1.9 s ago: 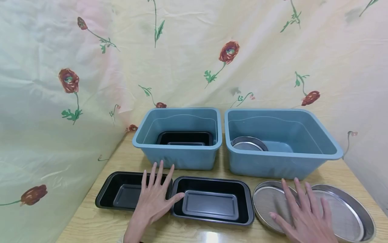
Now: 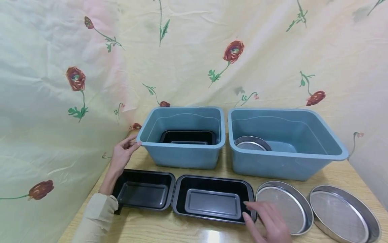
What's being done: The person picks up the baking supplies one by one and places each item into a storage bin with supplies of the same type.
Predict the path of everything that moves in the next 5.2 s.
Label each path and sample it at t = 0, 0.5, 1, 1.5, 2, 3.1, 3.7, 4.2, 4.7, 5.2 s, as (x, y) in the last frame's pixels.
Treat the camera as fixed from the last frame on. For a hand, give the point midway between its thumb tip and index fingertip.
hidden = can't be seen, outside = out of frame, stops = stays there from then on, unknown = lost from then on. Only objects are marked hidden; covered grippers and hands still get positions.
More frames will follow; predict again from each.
right hand: (249, 209) (209, 228) unknown

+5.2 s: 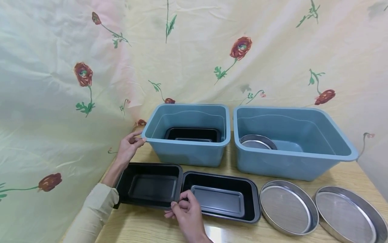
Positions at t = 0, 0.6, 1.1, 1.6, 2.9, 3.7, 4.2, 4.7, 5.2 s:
black rectangular loaf pan: (149, 185) (160, 182) (171, 177) (177, 175) (193, 141) (191, 125) (191, 123) (188, 124) (187, 124)
right hand: (180, 201) (195, 198) (211, 195) (221, 194) (237, 161) (231, 139) (226, 132) (218, 128) (214, 125)

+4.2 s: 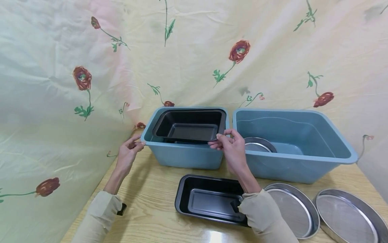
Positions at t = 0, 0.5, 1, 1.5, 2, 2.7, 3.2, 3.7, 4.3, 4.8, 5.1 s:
black rectangular loaf pan: (190, 126) (187, 126) (186, 126) (186, 131) (191, 138) stops
right hand: (225, 135) (217, 131) (213, 128) (210, 128) (214, 131) (231, 155) (245, 173) (256, 187) (268, 199) (273, 209) (274, 212)

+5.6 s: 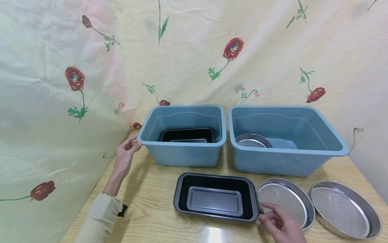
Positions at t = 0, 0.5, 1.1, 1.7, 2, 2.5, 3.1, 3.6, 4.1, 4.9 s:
black rectangular loaf pan: (215, 196) (215, 196) (215, 197) (215, 197) (215, 197) (217, 197) (221, 193) (222, 184) (219, 171) (208, 151)
right hand: (267, 211) (263, 210) (261, 208) (261, 207) (262, 207) (264, 206) (273, 203) (277, 194) (275, 182) (261, 160)

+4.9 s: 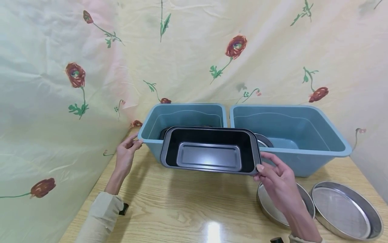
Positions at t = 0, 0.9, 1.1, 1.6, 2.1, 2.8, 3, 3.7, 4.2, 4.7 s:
black rectangular loaf pan: (210, 151) (197, 129) (194, 127) (191, 121) (188, 119) (184, 122) (189, 134) stops
right hand: (264, 160) (244, 135) (240, 132) (233, 124) (226, 122) (217, 120) (216, 121) (230, 130) (240, 142) (256, 154)

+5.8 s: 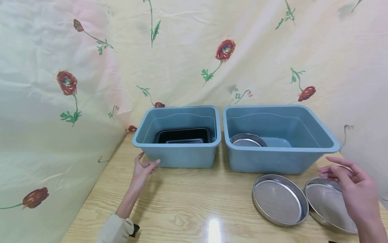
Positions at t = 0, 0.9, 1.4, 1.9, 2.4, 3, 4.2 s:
left hand: (156, 156) (216, 180) (235, 185) (252, 186) (262, 188) (265, 190) (265, 190)
right hand: (335, 162) (344, 145) (339, 143) stops

